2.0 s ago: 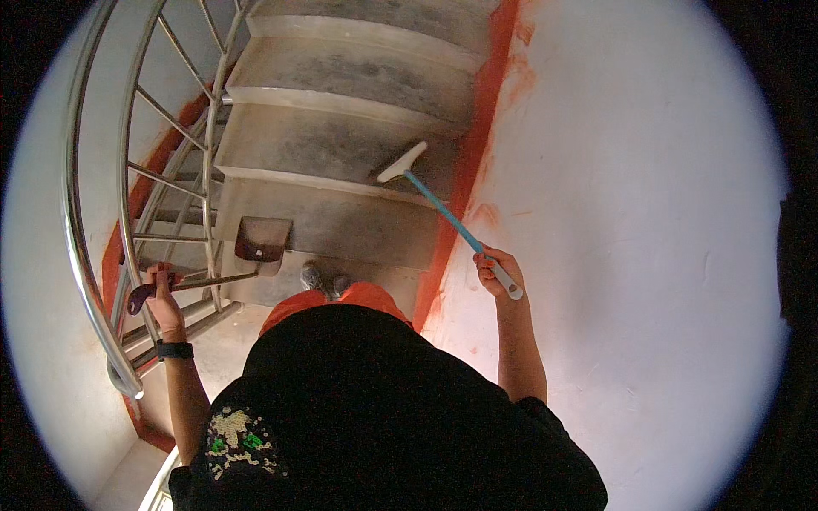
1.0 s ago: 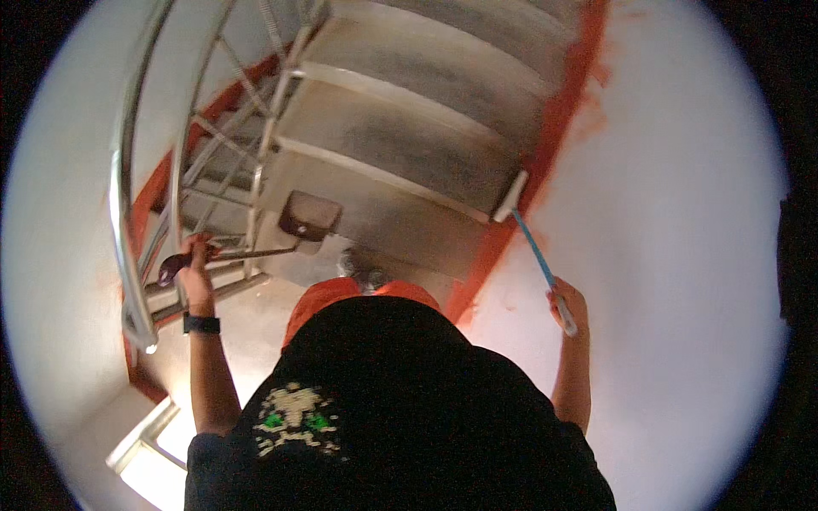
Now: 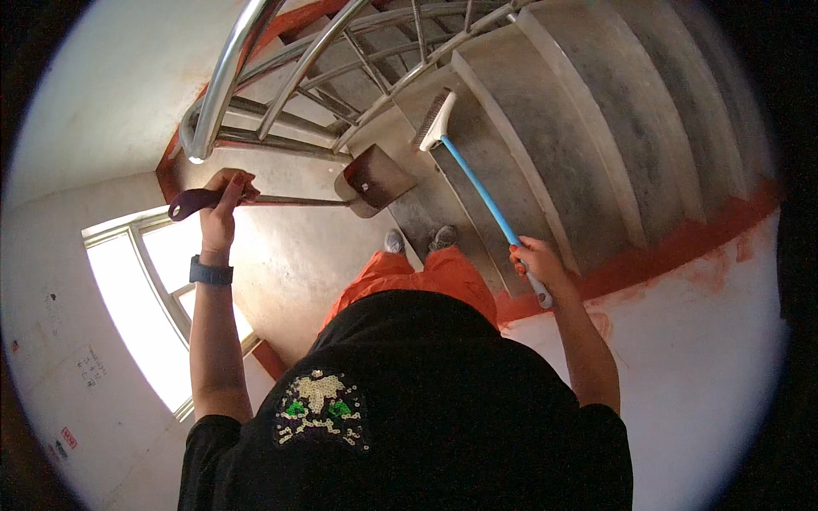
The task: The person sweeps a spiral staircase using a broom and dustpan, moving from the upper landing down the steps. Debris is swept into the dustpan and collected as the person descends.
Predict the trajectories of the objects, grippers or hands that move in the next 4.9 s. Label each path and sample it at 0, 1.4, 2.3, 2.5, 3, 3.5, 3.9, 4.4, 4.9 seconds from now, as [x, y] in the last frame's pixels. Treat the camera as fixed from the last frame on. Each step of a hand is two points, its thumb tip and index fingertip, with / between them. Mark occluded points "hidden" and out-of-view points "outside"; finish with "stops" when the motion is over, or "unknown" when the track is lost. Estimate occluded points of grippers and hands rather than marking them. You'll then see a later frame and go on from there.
broom with blue handle and white head: [478, 187] [410, 161] [470, 260] [469, 245] [505, 332] [503, 334] [486, 308] [415, 185] [475, 322]
long-handled metal dustpan: [364, 187] [306, 205] [365, 234] [369, 235] [376, 236] [376, 234] [365, 234] [362, 229] [352, 236]
left hand: [236, 178]/[247, 180] [255, 192]/[261, 192] [281, 198]/[286, 198] [277, 194]/[283, 196] [276, 195]/[283, 196] [274, 190]/[280, 189] [282, 202]/[287, 201] stops
right hand: [513, 249]/[512, 252] [431, 214]/[430, 210] [465, 324]/[469, 311] [470, 299]/[471, 285] [482, 374]/[487, 366] [487, 378]/[489, 370] [472, 372]/[478, 355] [426, 219]/[428, 218] [466, 374]/[471, 362]

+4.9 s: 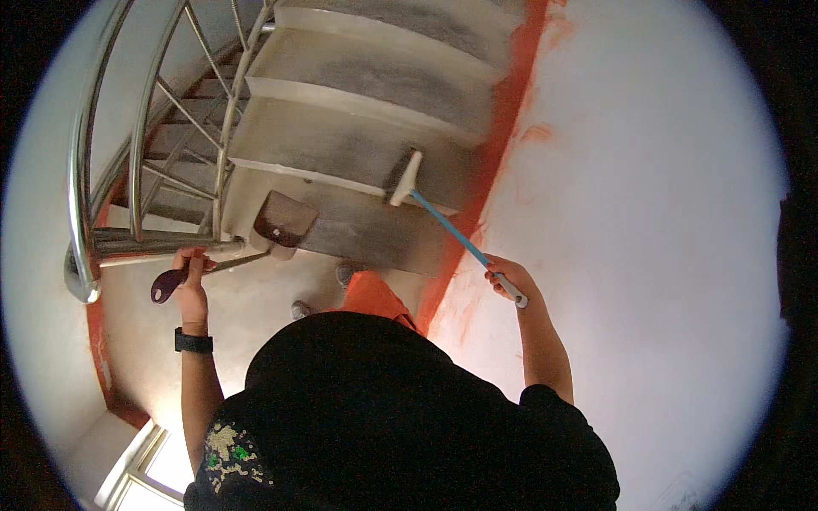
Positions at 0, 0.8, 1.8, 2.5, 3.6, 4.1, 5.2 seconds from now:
broom with blue handle and white head: [447, 225] [380, 245] [291, 221] [271, 216] [275, 218] [387, 268] [387, 268]
long-handled metal dustpan: [280, 230] [212, 300] [221, 299] [233, 285] [252, 295] [258, 293] [277, 292]
left hand: [195, 254]/[201, 251] [171, 329]/[176, 324] [153, 366]/[158, 364] [152, 352]/[157, 349] [154, 351]/[158, 349] [159, 340]/[163, 338] [167, 330]/[170, 328]
right hand: [491, 266]/[483, 258] [438, 310]/[435, 288] [328, 243]/[323, 242] [296, 234]/[298, 236] [287, 233]/[290, 240] [411, 312]/[405, 301] [418, 303]/[412, 295]

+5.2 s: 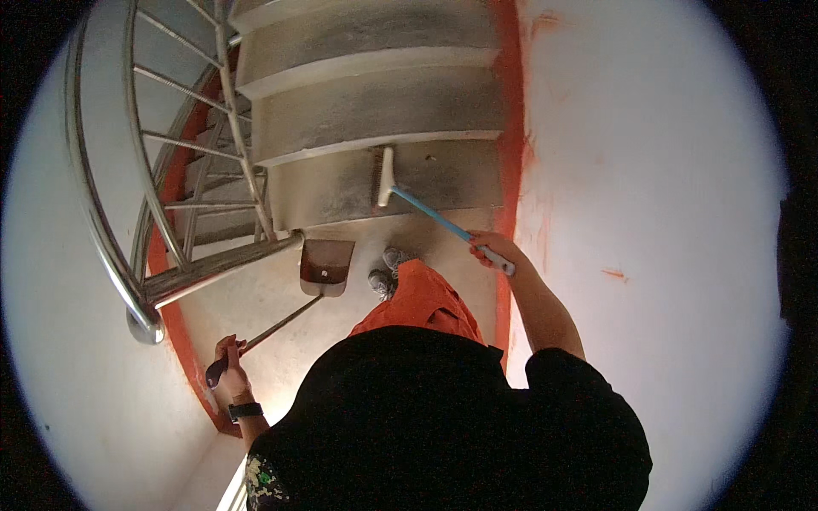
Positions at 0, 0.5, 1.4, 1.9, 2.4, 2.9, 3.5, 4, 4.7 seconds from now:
broom with blue handle and white head: [431, 213] [470, 217] [510, 216] [497, 235] [463, 267] [350, 287] [335, 264] [328, 273] [424, 288]
long-handled metal dustpan: [325, 273] [339, 271] [338, 285] [316, 297] [275, 318] [269, 313] [285, 299] [295, 295] [310, 294]
left hand: [232, 343]/[234, 340] [231, 333]/[234, 328] [230, 342]/[233, 337] [228, 359]/[229, 353] [233, 355]/[234, 349] [234, 361]/[234, 357] [239, 362]/[239, 358] [246, 359]/[247, 356] [243, 350]/[252, 346]
right hand: [473, 240]/[466, 233] [507, 256]/[500, 246] [542, 245]/[535, 240] [532, 271]/[528, 261] [484, 319]/[486, 315] [396, 323]/[397, 322] [352, 284]/[354, 286] [353, 294]/[354, 292] [428, 319]/[428, 313]

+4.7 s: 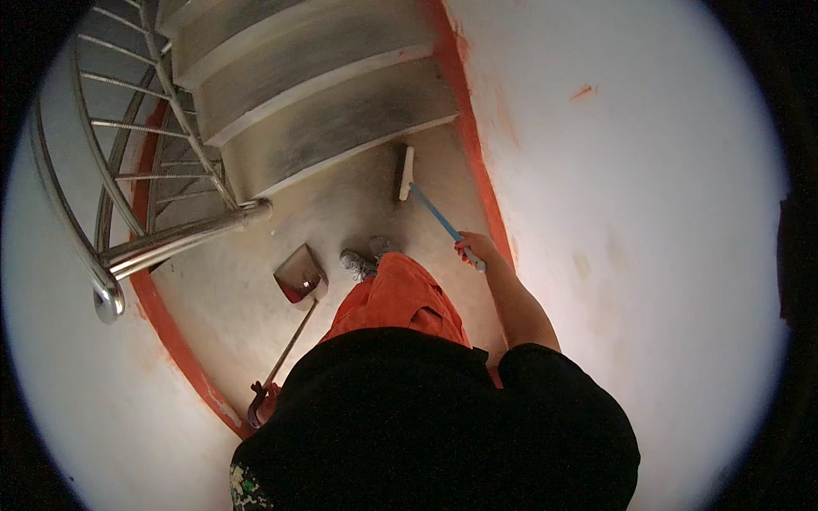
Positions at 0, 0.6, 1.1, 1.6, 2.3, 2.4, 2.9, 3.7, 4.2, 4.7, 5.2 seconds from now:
broom with blue handle and white head: [435, 211] [429, 221] [465, 232] [465, 216] [470, 245] [477, 262] [449, 227] [465, 271] [467, 302] [477, 339] [481, 328]
long-handled metal dustpan: [304, 284] [322, 282] [324, 288] [328, 288] [339, 289] [340, 291] [344, 303] [330, 315] [335, 312] [340, 318] [350, 323]
left hand: [249, 381]/[259, 373] [235, 366]/[248, 359] [228, 364]/[244, 359] [230, 361]/[251, 356] [230, 351]/[247, 346] [233, 351]/[250, 347] [226, 355]/[242, 348] [228, 338]/[242, 337] [222, 335]/[236, 335] [233, 326]/[242, 328] [231, 329]/[239, 338]
right hand: [455, 244]/[451, 240] [453, 259]/[451, 246] [488, 280]/[487, 263] [477, 263]/[474, 249] [475, 293]/[474, 280] [481, 308]/[482, 297] [455, 272]/[454, 259] [461, 318]/[462, 305] [457, 344]/[457, 332] [465, 386]/[469, 376] [468, 369]/[470, 358]

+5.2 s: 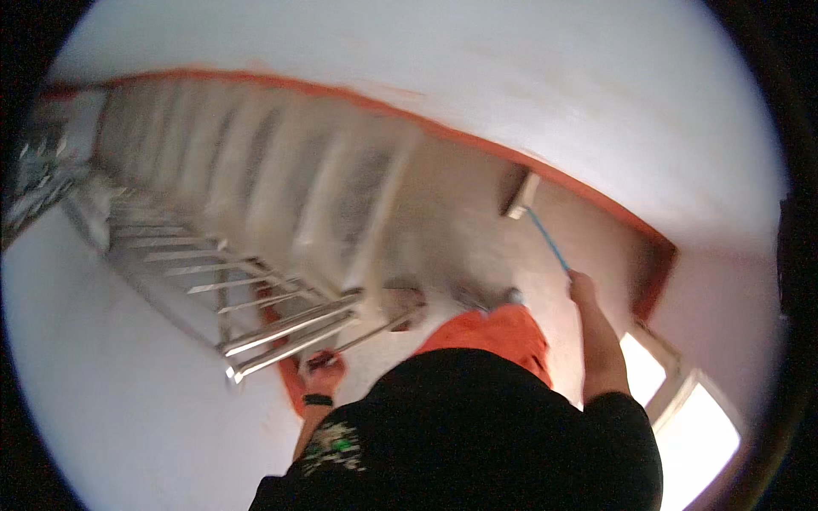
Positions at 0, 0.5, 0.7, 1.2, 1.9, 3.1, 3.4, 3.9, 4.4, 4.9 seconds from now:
broom with blue handle and white head: [546, 236] [582, 281] [573, 257] [605, 303] [615, 302] [625, 309] [599, 325] [604, 301] [598, 314] [560, 321]
long-handled metal dustpan: [403, 310] [402, 298] [406, 287] [439, 273] [459, 279] [465, 277] [474, 279] [480, 284] [455, 291] [424, 304]
left hand: [309, 358]/[315, 360] [299, 327]/[308, 324] [295, 315]/[303, 313] [313, 302]/[323, 299] [330, 300]/[339, 299] [337, 308]/[352, 309] [345, 312]/[357, 311] [368, 318]/[380, 313] [359, 339]/[367, 334] [342, 340]/[352, 336]
right hand: [570, 282]/[565, 270] [591, 339]/[590, 325] [586, 312]/[583, 299] [597, 354]/[600, 342] [607, 349]/[608, 338] [608, 332]/[601, 338] [583, 363]/[580, 362] [590, 337]/[593, 331] [589, 349]/[590, 345] [543, 348]/[548, 343]

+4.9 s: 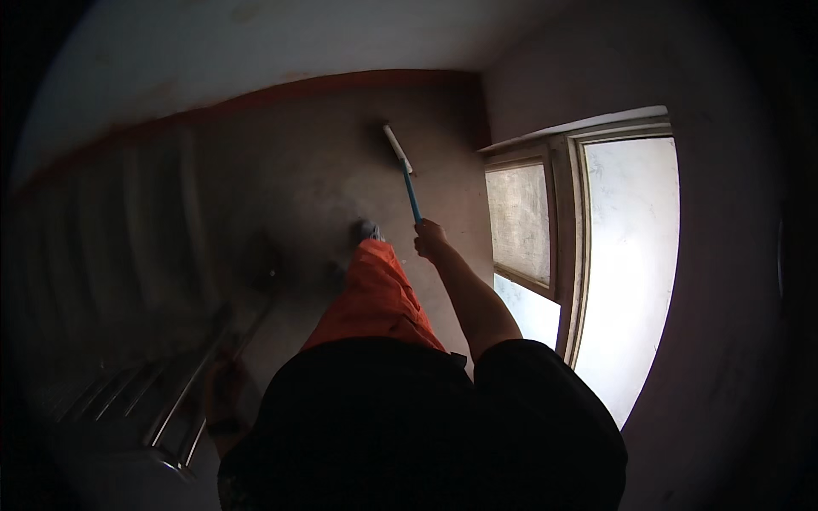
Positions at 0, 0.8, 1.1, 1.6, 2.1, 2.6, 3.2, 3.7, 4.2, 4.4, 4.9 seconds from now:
broom with blue handle and white head: [410, 194] [462, 212] [487, 213] [444, 192] [440, 162] [460, 199] [437, 180] [420, 196] [437, 222] [448, 227] [465, 184]
long-handled metal dustpan: [263, 268] [302, 234] [336, 192] [374, 158] [382, 149] [378, 151] [371, 147] [381, 153] [377, 162] [372, 172] [356, 184]
left hand: [218, 365]/[225, 355] [223, 321]/[232, 309] [247, 288]/[259, 279] [307, 230]/[313, 228] [323, 178]/[322, 178] [322, 162]/[321, 165] [319, 173]/[320, 174] [308, 183]/[313, 180] [308, 185]/[312, 184] [303, 190]/[308, 188] [273, 202]/[279, 201]
right hand: [414, 228]/[416, 222] [464, 244]/[463, 238] [484, 245]/[484, 241] [451, 224]/[450, 216] [463, 201]/[459, 188] [464, 239]/[467, 230] [470, 228]/[467, 216] [435, 240]/[433, 228] [459, 270]/[454, 263] [467, 282]/[460, 287] [445, 288]/[442, 271]

